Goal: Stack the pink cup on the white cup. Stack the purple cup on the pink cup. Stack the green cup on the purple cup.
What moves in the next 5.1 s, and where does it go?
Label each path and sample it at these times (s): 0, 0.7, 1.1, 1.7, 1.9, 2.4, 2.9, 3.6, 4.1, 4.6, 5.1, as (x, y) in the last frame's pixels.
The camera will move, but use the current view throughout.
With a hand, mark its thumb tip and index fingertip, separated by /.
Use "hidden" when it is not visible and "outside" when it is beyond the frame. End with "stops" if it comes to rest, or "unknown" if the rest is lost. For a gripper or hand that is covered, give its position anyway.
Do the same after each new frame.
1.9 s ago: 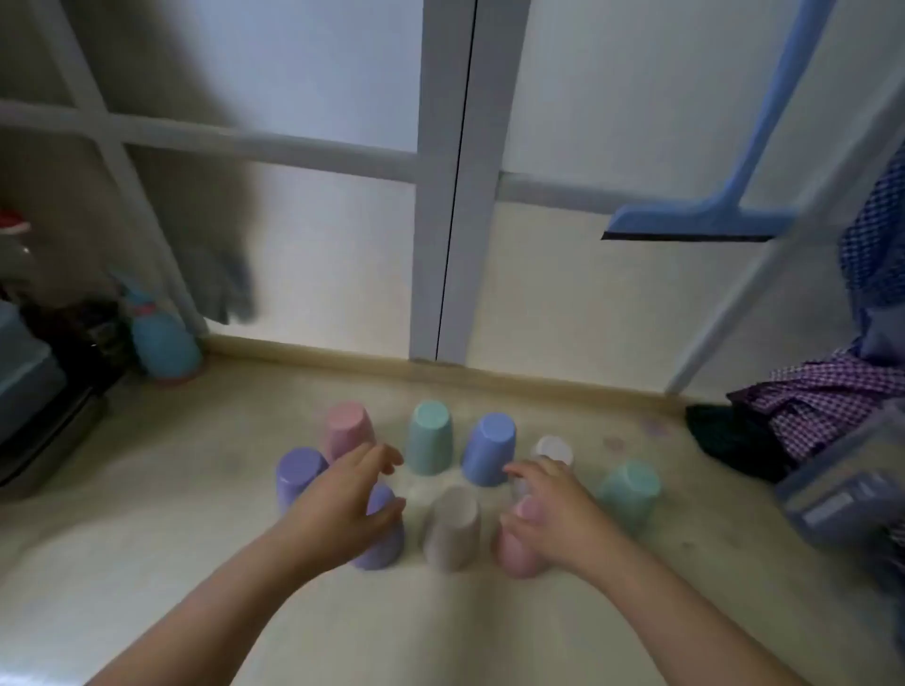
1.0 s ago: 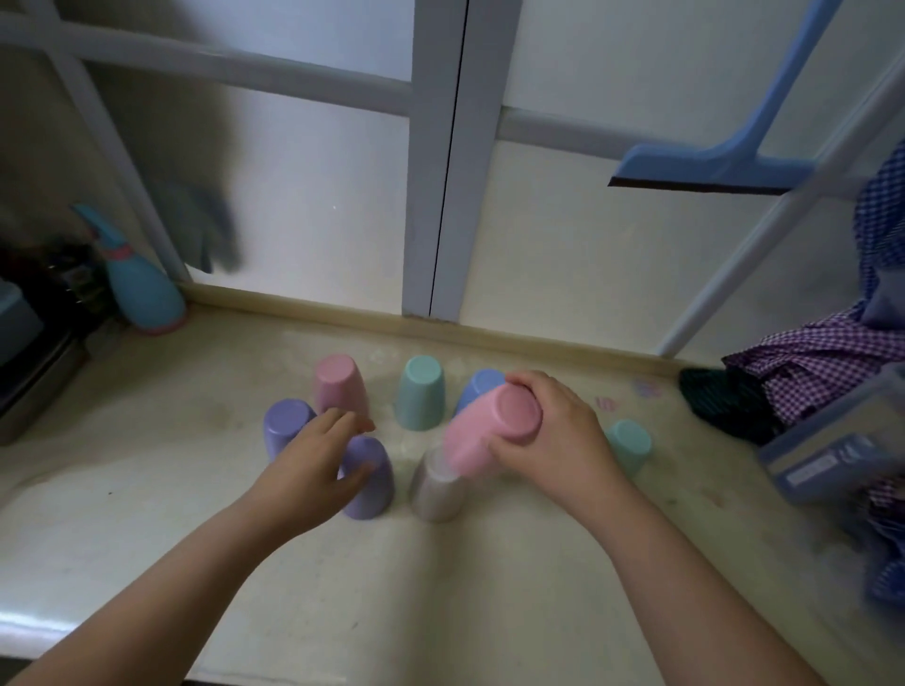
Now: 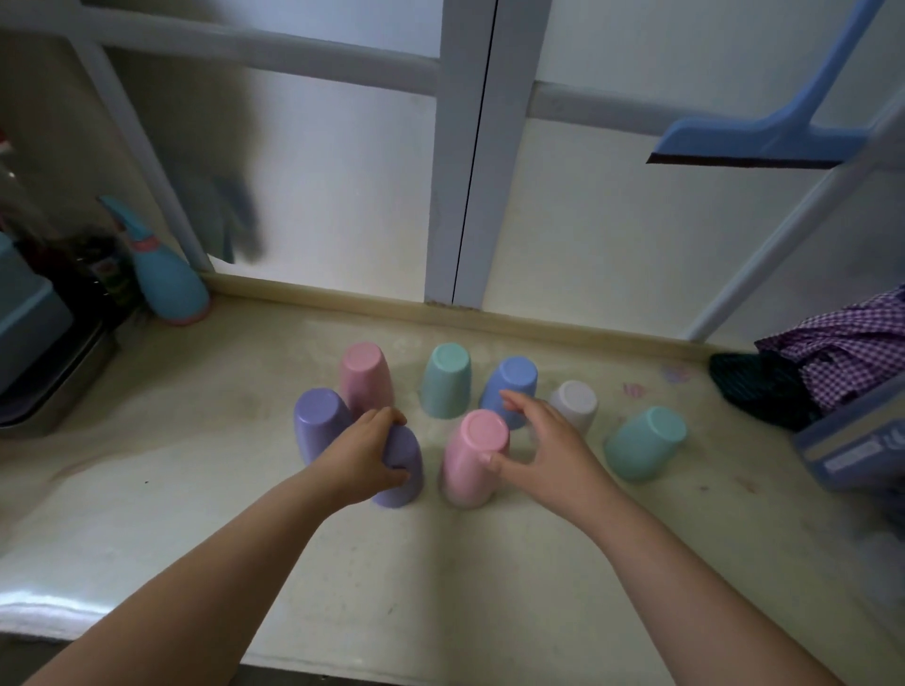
purple plastic cup: (399, 465) (490, 430) (485, 439) (474, 463) stops
purple plastic cup: (321, 423) (321, 423) (321, 423) (321, 423) (321, 423) (321, 423) (321, 423) (335, 385) (509, 371) (486, 451) (486, 451)
mint green plastic cup: (645, 443) (645, 443) (645, 443) (649, 442) (645, 442) (687, 434) (588, 350) (538, 345) (627, 321) (633, 308) (512, 390)
left hand: (406, 472)/(403, 417) (513, 430)/(520, 364) (511, 444)/(514, 378) (559, 381)/(554, 338) (567, 383)/(554, 344) (598, 379)/(609, 343) (455, 335)/(456, 301) (343, 393)/(341, 345) (534, 388)/(524, 315) (514, 393)/(492, 331) (387, 351)/(381, 321)
right hand: (480, 456)/(500, 391) (572, 421)/(587, 377) (571, 442)/(579, 403) (644, 443)/(673, 398) (642, 443)/(665, 403) (681, 440)/(711, 396) (585, 367)/(608, 307) (535, 360)/(555, 296) (622, 331)/(658, 256) (640, 307)/(680, 225) (504, 394)/(511, 321)

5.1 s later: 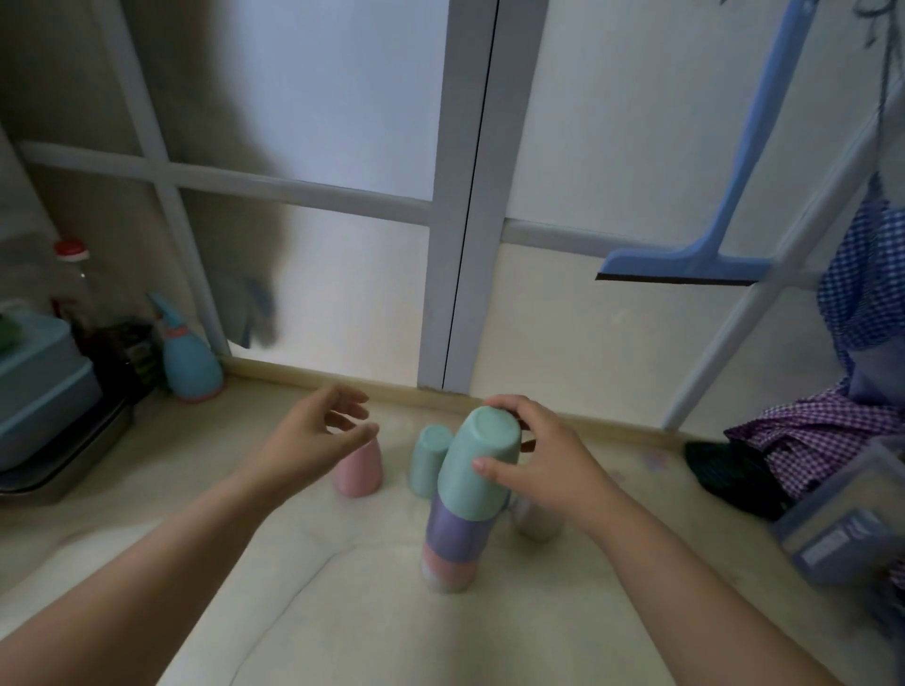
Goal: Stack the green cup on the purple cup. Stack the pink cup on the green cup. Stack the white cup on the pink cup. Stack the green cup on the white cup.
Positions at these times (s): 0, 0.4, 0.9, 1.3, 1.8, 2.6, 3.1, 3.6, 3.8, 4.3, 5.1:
mint green plastic cup: (478, 463) (473, 486) stops
pink plastic cup: (358, 465) (358, 465) (360, 457) (369, 435) (398, 372) (490, 429) (479, 474) stops
white plastic cup: (536, 518) (536, 518) (536, 518) (536, 518) (549, 484) (607, 299) (503, 395) (500, 407) stops
mint green plastic cup: (430, 460) (430, 460) (430, 460) (430, 460) (430, 460) (430, 460) (430, 460) (430, 460) (430, 460) (431, 453) (371, 401)
left hand: (376, 427)/(373, 401) (374, 433)/(368, 406) (367, 464)/(356, 413) (379, 437)/(360, 397) (413, 366)/(392, 316) (517, 431)/(509, 368) (423, 332)/(428, 305) (404, 370)/(406, 350) (402, 409)/(400, 380) (437, 457)/(439, 416) (365, 392)/(362, 361)
right hand: (472, 467)/(479, 404) (498, 438)/(512, 387) (561, 466)/(569, 449) (571, 496)/(590, 466) (542, 478)/(570, 445) (615, 267)/(648, 217) (490, 371)/(502, 313) (552, 328)/(544, 303) (571, 356)/(566, 341) (580, 452)/(579, 446) (487, 481)/(497, 448)

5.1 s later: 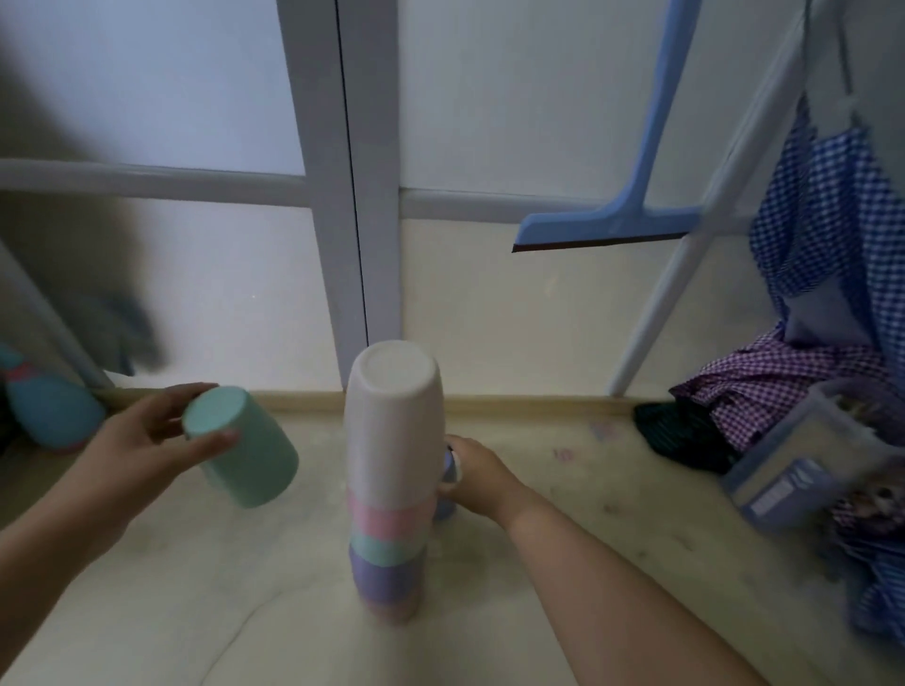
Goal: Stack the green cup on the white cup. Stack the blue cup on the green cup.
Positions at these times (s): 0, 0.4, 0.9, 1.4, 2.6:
mint green plastic cup: (242, 446) (214, 444) (340, 218) (372, 396) (370, 460)
blue plastic cup: (447, 482) (455, 450) (552, 204) (535, 178) (429, 316)
left hand: (237, 432)/(227, 394) (217, 436)/(199, 389) (384, 140)/(388, 70) (409, 349)/(412, 283) (219, 261)/(223, 216)
right hand: (423, 492)/(434, 450) (451, 458)/(456, 417) (585, 111)/(618, 62) (579, 28)/outside (386, 268)/(412, 189)

